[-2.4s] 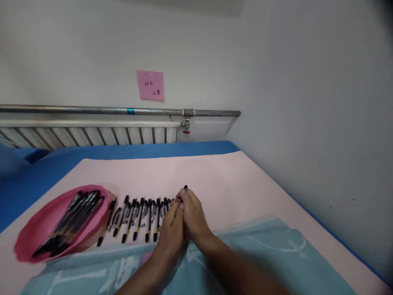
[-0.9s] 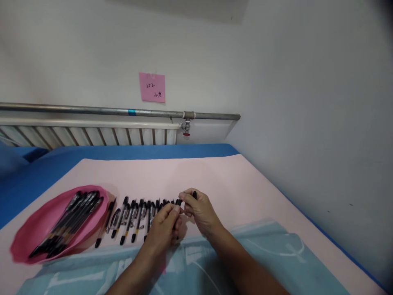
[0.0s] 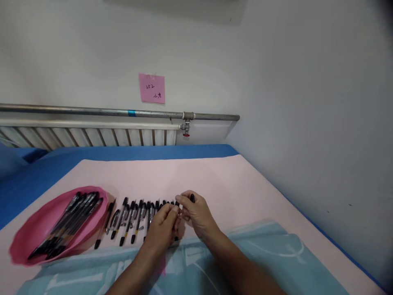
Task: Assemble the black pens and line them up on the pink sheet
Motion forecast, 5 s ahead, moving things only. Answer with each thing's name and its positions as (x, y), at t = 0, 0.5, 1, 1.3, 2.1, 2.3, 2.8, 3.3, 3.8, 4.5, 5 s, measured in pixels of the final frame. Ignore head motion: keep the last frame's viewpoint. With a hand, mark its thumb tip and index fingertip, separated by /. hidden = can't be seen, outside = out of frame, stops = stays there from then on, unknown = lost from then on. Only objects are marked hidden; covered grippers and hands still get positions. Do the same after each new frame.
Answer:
black pen with clear barrel: (177, 220) (178, 218) (179, 222) (176, 219) (175, 231) (180, 232) (190, 215) (182, 220) stops
thin black ink refill: hidden (182, 199) (190, 196) (185, 193) (178, 203) (177, 206) (192, 197) (184, 202) (183, 204) (188, 215) (187, 216)
black and clear pen cap: (192, 198) (197, 193) (219, 185) (200, 192) (191, 200) (190, 201) (200, 191) (190, 195) (187, 196) (191, 204) (193, 209)
left hand: (181, 204)/(179, 215) (182, 204)/(181, 216) (184, 208)/(182, 220) (180, 205)/(180, 216) (178, 208)/(176, 214) (179, 210)/(177, 219) (169, 201)/(169, 213) (170, 202)/(169, 215) (162, 198)/(162, 208) (162, 200)/(162, 210) (163, 202)/(161, 214)
right hand: (178, 195)/(181, 198) (184, 190)/(184, 193) (206, 176)/(207, 179) (188, 188)/(187, 192) (177, 200)/(178, 202) (176, 204)/(179, 205) (189, 192)/(193, 198) (182, 196)/(185, 203) (179, 198)/(183, 203) (183, 206)/(187, 213) (192, 213)/(192, 219)

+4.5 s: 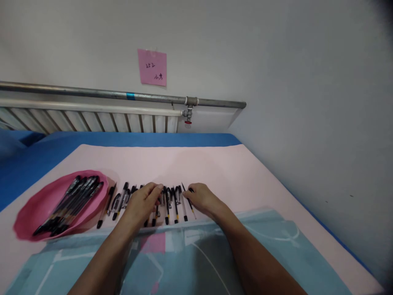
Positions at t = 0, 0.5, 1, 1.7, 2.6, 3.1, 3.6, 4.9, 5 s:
black pen with clear barrel: hidden hidden hidden hidden hidden hidden (119, 174) (205, 195) (208, 193)
black and clear pen cap: (191, 190) (194, 195) (192, 198) hidden (188, 200) (188, 200) (188, 200) hidden hidden
black and clear pen cap: hidden hidden hidden hidden hidden hidden (123, 162) (237, 173) (236, 174)
left hand: (163, 185)/(163, 195) (164, 187)/(162, 199) (164, 188)/(161, 200) (164, 190)/(161, 201) (93, 189)/(86, 189) (86, 187)/(84, 187) (125, 169)/(130, 168) (214, 184)/(208, 183) (219, 181)/(212, 181)
right hand: (184, 192)/(188, 198) (192, 198)/(192, 204) (192, 204)/(191, 208) (190, 195)/(186, 190) (192, 189)/(189, 191) (192, 189)/(189, 191) (186, 181)/(184, 185) (232, 160)/(229, 164) (230, 164)/(227, 170)

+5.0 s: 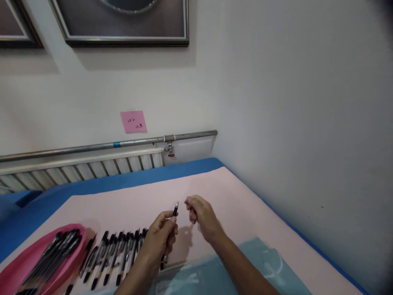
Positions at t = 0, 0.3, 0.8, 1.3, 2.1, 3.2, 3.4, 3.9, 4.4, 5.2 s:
black pen with clear barrel: (170, 230) (179, 223) (170, 223) (168, 224) (169, 225) (168, 226) (168, 225) (167, 224) (169, 224) (171, 232)
black and clear pen cap: (195, 205) (193, 210) (186, 212) (184, 211) (184, 212) (183, 212) (183, 212) (184, 212) (185, 212) hidden
left hand: (177, 216)/(177, 215) (188, 215)/(183, 224) (177, 218)/(176, 231) (174, 218)/(175, 224) (176, 220)/(175, 225) (176, 220)/(174, 225) (175, 221)/(173, 230) (174, 220)/(174, 226) (175, 221)/(174, 230) (178, 226)/(176, 238)
right hand: (188, 196)/(188, 202) (182, 206)/(184, 213) (175, 209)/(177, 213) (174, 209)/(175, 214) (174, 210)/(174, 214) (174, 213)/(175, 215) (173, 212)/(175, 215) (173, 211)/(172, 213) (173, 209)/(175, 213) (193, 195)/(194, 197)

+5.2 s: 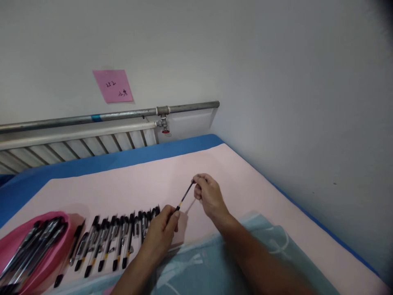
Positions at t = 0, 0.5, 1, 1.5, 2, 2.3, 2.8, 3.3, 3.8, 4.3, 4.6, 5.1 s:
black pen with clear barrel: (171, 219) (166, 223) (174, 223) (179, 224) (170, 225) stops
thin black ink refill: (186, 193) (184, 204) (181, 210) (189, 215) (181, 222) (184, 221) (174, 221) (171, 223) stops
black and clear pen cap: hidden hidden (190, 190) (189, 192) (181, 198) (182, 199) hidden hidden hidden (177, 203) (179, 204) (175, 220)
left hand: (179, 212)/(178, 223) (171, 204)/(172, 207) (174, 208)/(172, 202) (171, 212)/(172, 213) (159, 204)/(160, 204) (156, 203)/(156, 203) (156, 203)/(157, 203) (155, 204)/(157, 203) (154, 204)/(156, 204) (154, 205)/(156, 206) stops
right hand: (196, 177)/(197, 179) (185, 186)/(187, 188) (183, 190)/(182, 193) (185, 195)/(184, 197) (176, 199)/(175, 202) (178, 199)/(178, 202) (172, 201)/(172, 206) (169, 205)/(170, 211) (169, 209)/(171, 215) (169, 205)/(169, 209) (170, 204)/(170, 208) (178, 216)/(173, 212)

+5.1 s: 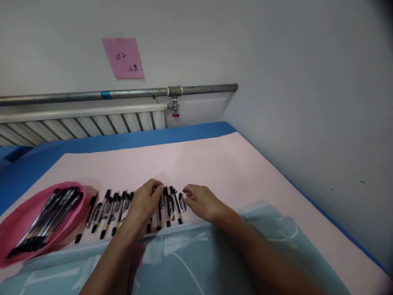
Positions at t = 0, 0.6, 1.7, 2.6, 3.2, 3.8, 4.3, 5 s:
black pen with clear barrel: hidden hidden (91, 181) (201, 193) (186, 191) stops
left hand: (163, 185)/(164, 187) (78, 186)/(81, 184) (95, 181)/(99, 178) (203, 186)/(202, 186) (193, 188)/(192, 187) (192, 185)/(190, 195) stops
right hand: (186, 197)/(181, 193) (186, 188)/(183, 191) (183, 184)/(181, 187) (209, 163)/(203, 168) (188, 176)/(190, 181) stops

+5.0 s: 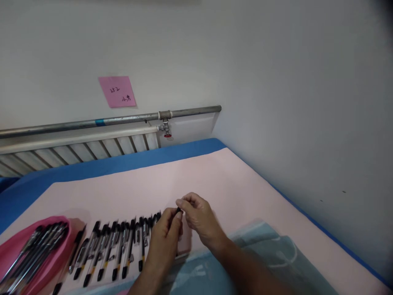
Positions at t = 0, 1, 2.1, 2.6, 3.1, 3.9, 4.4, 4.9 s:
black pen with clear barrel: (176, 217) (176, 217) (177, 216) (180, 224) (176, 228) (185, 226) (182, 229) (182, 229)
thin black ink refill: hidden hidden hidden (208, 187) (188, 231) (193, 221) (186, 223) (185, 226)
left hand: (184, 212)/(183, 219) (183, 211)/(182, 222) (184, 211)/(182, 221) (188, 218)/(185, 229) (182, 214)/(184, 216) (159, 208)/(159, 206) (159, 209)/(160, 206) (161, 211)/(162, 208)
right hand: (179, 200)/(181, 204) (179, 200)/(178, 203) (181, 200)/(182, 204) (216, 174)/(219, 176) (179, 203)/(180, 206) (181, 200)/(183, 203) (180, 202)/(178, 204) (181, 202)/(178, 204)

